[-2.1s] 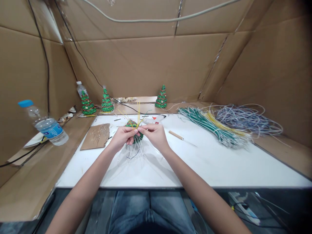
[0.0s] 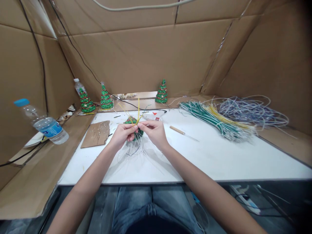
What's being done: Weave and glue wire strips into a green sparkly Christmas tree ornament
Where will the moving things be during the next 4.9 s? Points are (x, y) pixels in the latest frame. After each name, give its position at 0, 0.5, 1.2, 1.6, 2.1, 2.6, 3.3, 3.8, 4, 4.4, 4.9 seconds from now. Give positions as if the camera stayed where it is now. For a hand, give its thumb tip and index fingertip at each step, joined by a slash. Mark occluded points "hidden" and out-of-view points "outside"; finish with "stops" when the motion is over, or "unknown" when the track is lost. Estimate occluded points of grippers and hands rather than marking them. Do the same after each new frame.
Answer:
right hand: (138, 124)/(137, 126) (138, 124)/(139, 125) (140, 124)/(141, 126) (149, 120)/(146, 119) (153, 119)/(154, 113) (148, 117)/(148, 118) (147, 120)/(145, 123) (143, 123)/(142, 125) (143, 122)/(142, 124) (143, 123)/(142, 126) (143, 123)/(143, 127)

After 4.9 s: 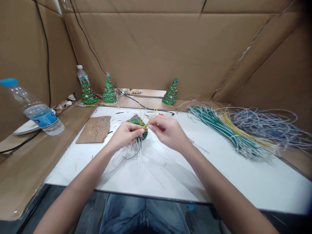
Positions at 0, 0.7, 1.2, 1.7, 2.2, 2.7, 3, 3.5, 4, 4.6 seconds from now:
right hand: (151, 125)/(150, 130) (163, 114)/(164, 118) (163, 113)/(163, 118) (163, 117)/(162, 121) (149, 128)/(147, 127) (152, 128)/(148, 131) (151, 128)/(149, 129) (158, 118)/(154, 119) (157, 123)/(154, 126) (155, 124)/(151, 125)

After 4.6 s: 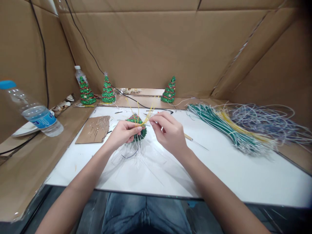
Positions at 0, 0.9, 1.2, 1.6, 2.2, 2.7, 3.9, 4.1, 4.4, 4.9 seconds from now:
right hand: (153, 122)/(149, 124) (154, 121)/(152, 114) (161, 113)/(159, 104) (162, 113)/(170, 104) (157, 117)/(166, 115) (155, 119)/(154, 118) (153, 125)/(149, 120) (152, 126)/(148, 123) (154, 125)/(151, 119) (154, 115)/(152, 116)

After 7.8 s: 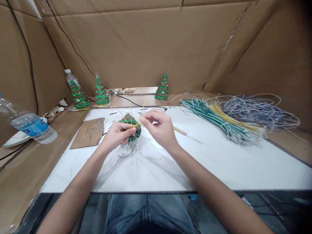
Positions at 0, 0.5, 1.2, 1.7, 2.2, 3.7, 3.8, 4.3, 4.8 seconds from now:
right hand: (141, 118)/(141, 122) (143, 116)/(143, 121) (142, 117)/(142, 120) (143, 115)/(142, 116) (144, 118)/(143, 121) (149, 107)/(154, 107) (150, 107)/(154, 108) (146, 113)/(144, 116) (140, 111)/(141, 114)

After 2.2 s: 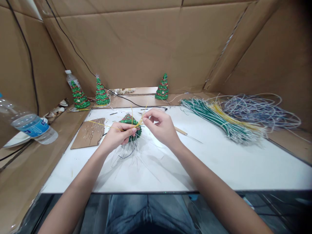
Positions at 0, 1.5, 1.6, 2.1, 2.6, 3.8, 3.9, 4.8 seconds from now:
right hand: (144, 119)/(143, 121) (150, 108)/(154, 107) (151, 107)/(154, 108) (147, 113)/(145, 116) (141, 111)/(141, 115) (138, 120)/(138, 122) (139, 120)/(139, 123) (139, 117)/(137, 116)

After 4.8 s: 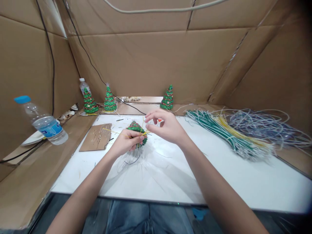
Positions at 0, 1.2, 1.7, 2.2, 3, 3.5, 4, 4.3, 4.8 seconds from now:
left hand: (146, 137)/(145, 142) (148, 136)/(144, 142) (146, 137)/(141, 144) (140, 138)/(134, 143) (146, 135)/(144, 140) (145, 135)/(142, 142) (144, 136)/(143, 141) (144, 136)/(141, 143) (143, 136)/(144, 139)
right hand: (148, 126)/(145, 124) (144, 127)/(142, 131) (136, 128)/(133, 124) (119, 125)/(119, 129) (145, 121)/(146, 121) (148, 119)/(145, 119) (149, 117)/(144, 118) (145, 125)/(141, 128) (148, 130)/(149, 130)

